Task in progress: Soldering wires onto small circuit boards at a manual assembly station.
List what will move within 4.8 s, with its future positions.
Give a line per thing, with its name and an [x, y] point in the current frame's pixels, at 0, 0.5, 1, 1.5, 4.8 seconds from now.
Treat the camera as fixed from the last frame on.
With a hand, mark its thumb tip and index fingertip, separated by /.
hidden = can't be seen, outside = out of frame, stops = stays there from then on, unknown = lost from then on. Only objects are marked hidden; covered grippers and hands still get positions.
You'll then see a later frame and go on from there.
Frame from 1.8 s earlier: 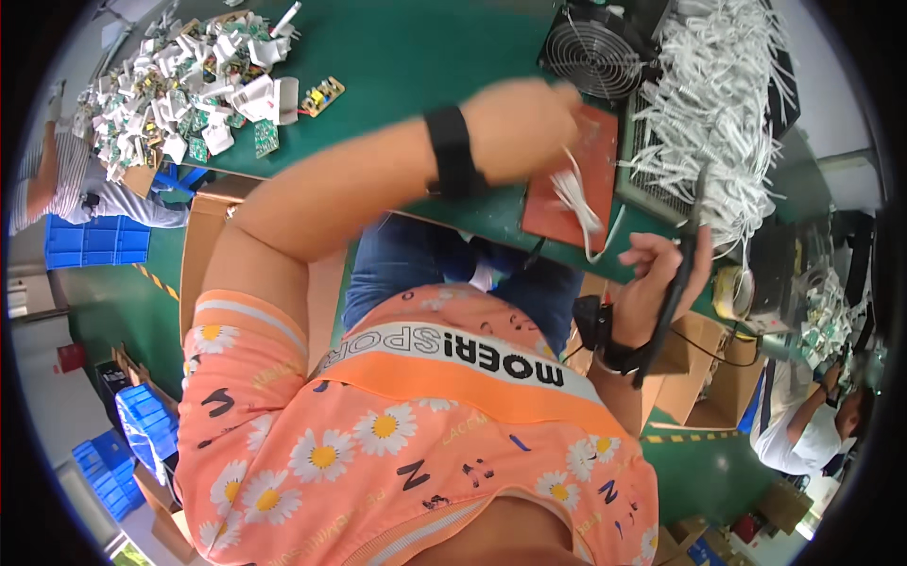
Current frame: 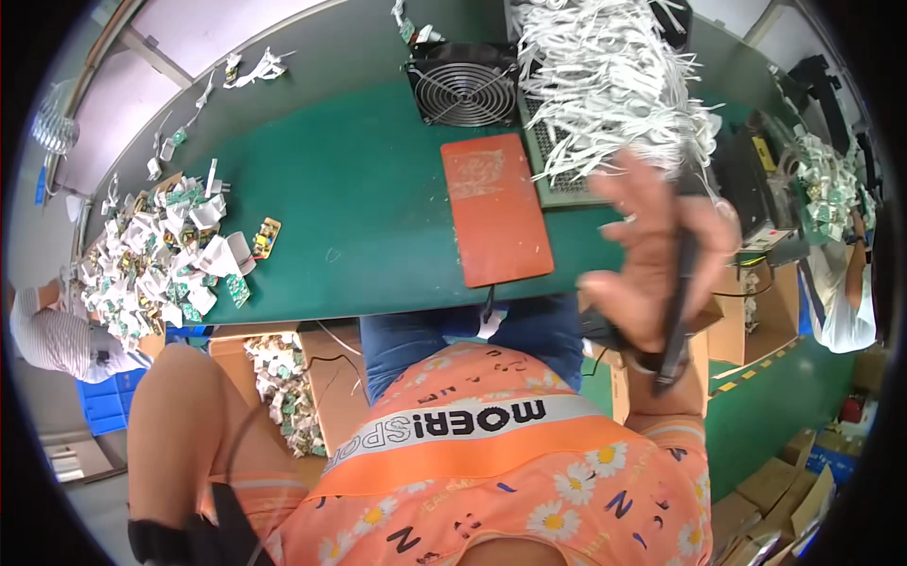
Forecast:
black soldering iron: [686, 255] [609, 252] [668, 153] [698, 175] hidden
right hand: [582, 281]/[645, 199] [557, 260]/[585, 216] [655, 158]/[651, 120] [673, 168]/[683, 136] unknown

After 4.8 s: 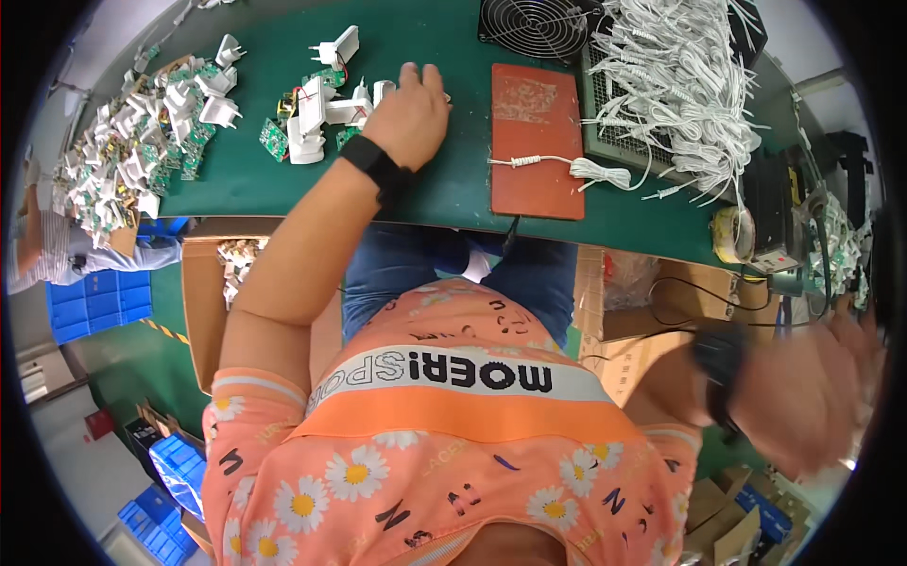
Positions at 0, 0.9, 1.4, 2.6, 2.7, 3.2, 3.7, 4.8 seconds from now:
bundled white cable: [595, 173] [616, 206] [611, 206] [611, 196] [609, 195] [593, 207] stops
white plug with circuit board: [385, 96] [477, 163] [487, 161] [496, 155] [444, 156] [435, 184] [470, 191] [474, 190]
left hand: [449, 100]/[441, 83] [474, 169]/[471, 148] [480, 165]/[476, 151] [480, 181]/[486, 164] [465, 200]/[481, 173] [481, 239]/[504, 198] [458, 194]/[454, 185] [462, 189]/[458, 187]

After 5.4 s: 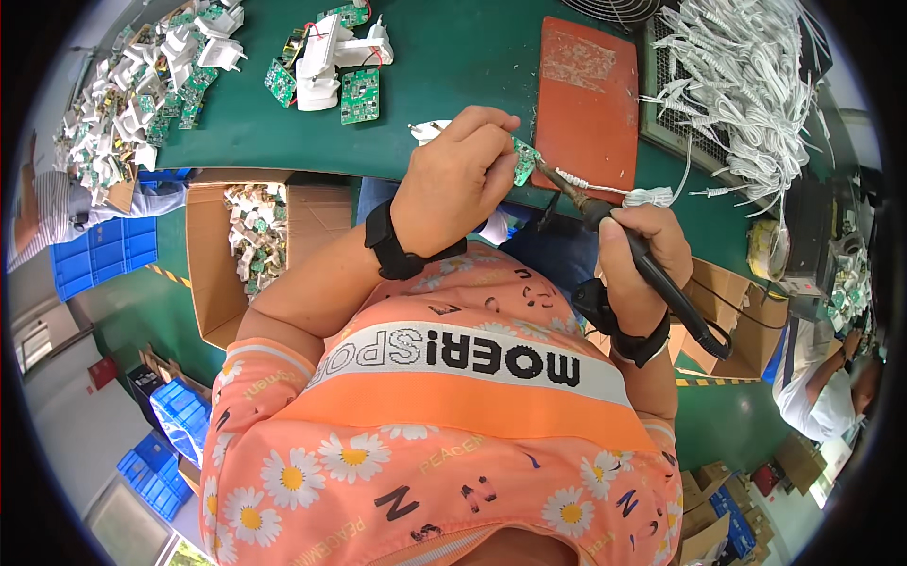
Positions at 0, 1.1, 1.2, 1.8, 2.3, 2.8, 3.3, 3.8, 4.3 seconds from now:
black soldering iron: [628, 243] [697, 227] [718, 204] [742, 216] [685, 102] [714, 150] [634, 169] stops
bundled white cable: hidden hidden hidden hidden hidden [669, 154] [671, 186] [608, 166] [605, 161]
white plug with circuit board: [517, 158] [450, 149] [450, 149] hidden hidden hidden hidden hidden hidden
white plug with circuit board: [351, 10] [351, 10] [351, 10] [351, 10] outside [475, 69] [486, 104] [533, 139] [540, 141]
left hand: [506, 155]/[501, 152] [548, 165]/[549, 158] [575, 192]/[581, 180] outside outside [454, 83]/[474, 62] [487, 128]/[501, 107] [522, 141]/[518, 125] [530, 147]/[527, 130]
right hand: [606, 224]/[620, 217] [683, 220]/[701, 211] [707, 217]/[729, 203] [728, 226]/[739, 194] [679, 113]/[672, 85] [663, 159]/[696, 120] [578, 166]/[618, 128] [590, 165]/[627, 130] [589, 162]/[625, 133]

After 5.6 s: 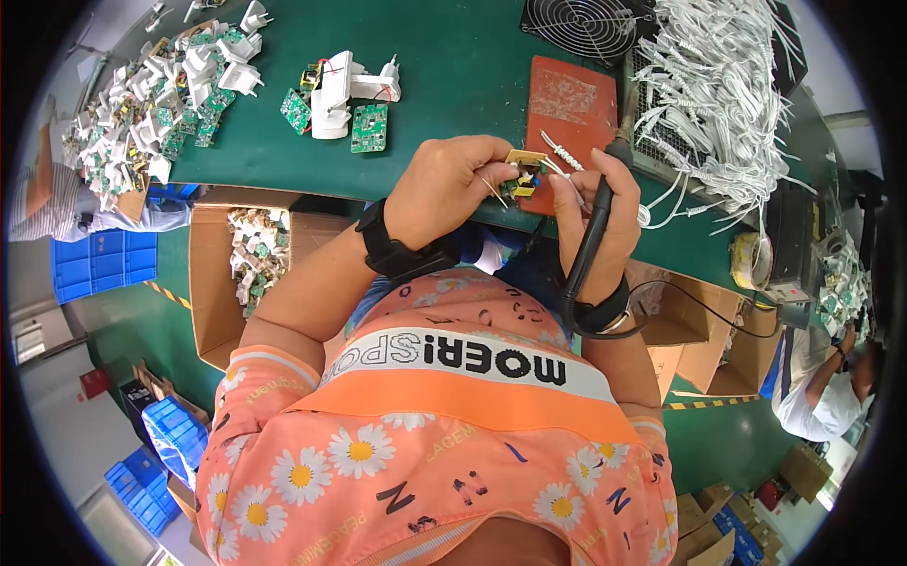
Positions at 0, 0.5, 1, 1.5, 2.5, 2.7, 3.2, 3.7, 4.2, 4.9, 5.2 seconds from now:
black soldering iron: [608, 181] [592, 180] [559, 185] [547, 180] [603, 254] [597, 255] [599, 254] [623, 253] [635, 218] [648, 209] [629, 195]
bundled white cable: [642, 215] [636, 219] [630, 234] [631, 232] [596, 210] [596, 210] [596, 210] [596, 210] [596, 210] hidden hidden
bundled white cable: [567, 157] [567, 157] [567, 157] [567, 157] [567, 157] [567, 157] [567, 157] [567, 157] [611, 195] [629, 189] [610, 189]
white plug with circuit board: [519, 171] [497, 156] [466, 162] [500, 185] [451, 157] [450, 158] [450, 160] [450, 162] [458, 159] hidden hidden
left hand: [509, 171]/[508, 156] [501, 189]/[507, 175] [481, 214]/[480, 204] [508, 177]/[512, 160] [508, 183]/[505, 175] [510, 184]/[508, 176] [511, 182]/[514, 176] [509, 183]/[513, 174] [532, 221]/[544, 210] outside [382, 60]/[394, 48]
right hand: [555, 182]/[595, 149] [548, 183]/[577, 151] [528, 211]/[538, 169] [513, 206]/[529, 160] [584, 245]/[589, 224] [583, 248]/[585, 225] [584, 247]/[591, 226] [599, 253]/[617, 220] [615, 206]/[639, 171] [641, 205]/[652, 166] [610, 212]/[623, 171]

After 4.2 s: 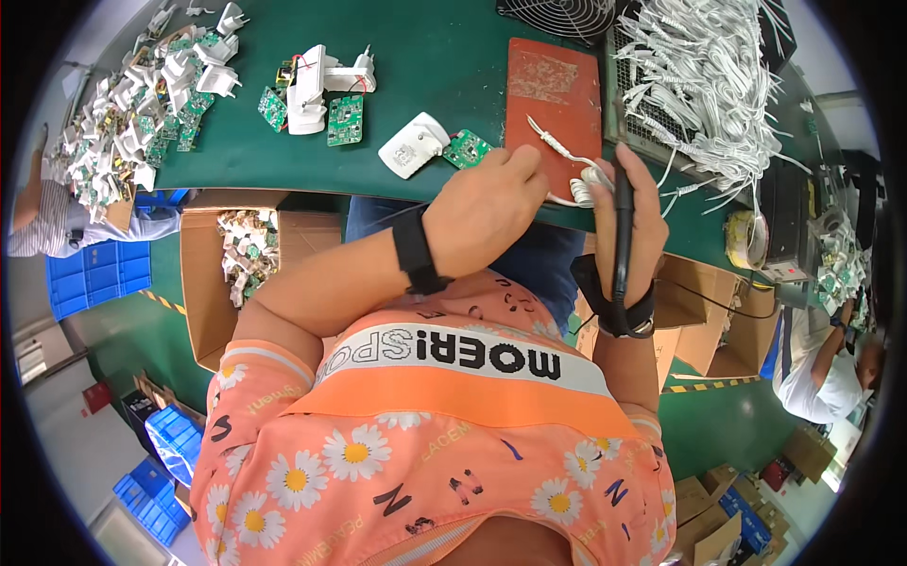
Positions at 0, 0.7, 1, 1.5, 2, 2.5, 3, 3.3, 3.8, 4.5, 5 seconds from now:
black soldering iron: [624, 198] [636, 189] [615, 174] [562, 143] [599, 156] [608, 156] [608, 154] [606, 152] [543, 162] [586, 216] [587, 234]
bundled white cable: [597, 175] [614, 168] [594, 168] [608, 175] [637, 206] [589, 184] [588, 174] [586, 173] [611, 202] [588, 190] [588, 190]
white plug with circuit board: [347, 99] [347, 99] [347, 99] [440, 99] [465, 110] [507, 146] [507, 144] [500, 134] [452, 136] [458, 134] [443, 124]
left hand: [516, 206]/[527, 194] outside [357, 52]/[368, 39] [413, 93]/[417, 78] [475, 137]/[489, 122] [491, 157]/[499, 138] [496, 158]/[504, 139] [496, 165]/[511, 144] [453, 190]/[475, 165] [487, 159]/[478, 154] [489, 155]/[483, 151]
right hand: [602, 187]/[625, 149] [629, 184]/[637, 143] [596, 192]/[608, 150] [540, 152]/[556, 112] [559, 160]/[591, 119] [560, 159]/[596, 117] [557, 153]/[601, 118] [555, 152]/[599, 117] [509, 184]/[524, 138] [556, 216]/[572, 184] [570, 228]/[570, 207]

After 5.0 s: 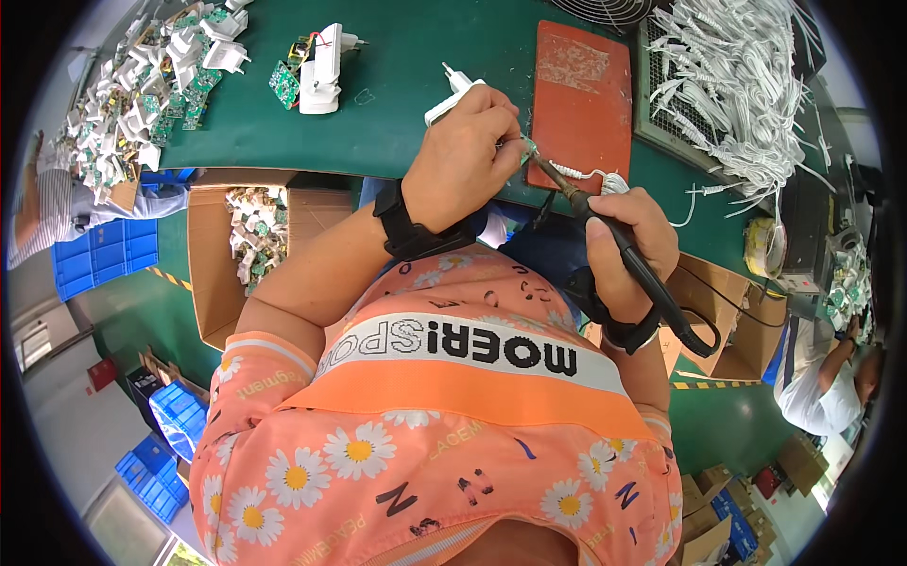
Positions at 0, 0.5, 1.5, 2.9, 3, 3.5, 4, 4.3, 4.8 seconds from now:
black soldering iron: [614, 232] [625, 231] [709, 235] [845, 231] [764, 203] [612, 149] [639, 166] stops
bundled white cable: hidden hidden hidden [706, 203] [682, 192] [675, 213] stops
white plug with circuit board: [305, 92] [305, 92] [305, 92] [310, 82] [311, 78] [346, 99] [460, 113] [474, 121] [546, 144]
left hand: [513, 141]/[507, 137] [517, 134]/[511, 130] [532, 151]/[529, 145] [325, 104]/[303, 113] [323, 102]/[302, 106] [334, 136]/[319, 111] [428, 170]/[462, 151] [417, 173]/[461, 160] [541, 146]/[538, 136]
right hand: [596, 224]/[598, 202] [611, 215]/[611, 201] [698, 217]/[711, 200] [812, 195]/[859, 191] [709, 160]/[770, 129] [564, 160]/[597, 108] [590, 163]/[634, 121] [592, 163]/[639, 121] [580, 164]/[640, 126]

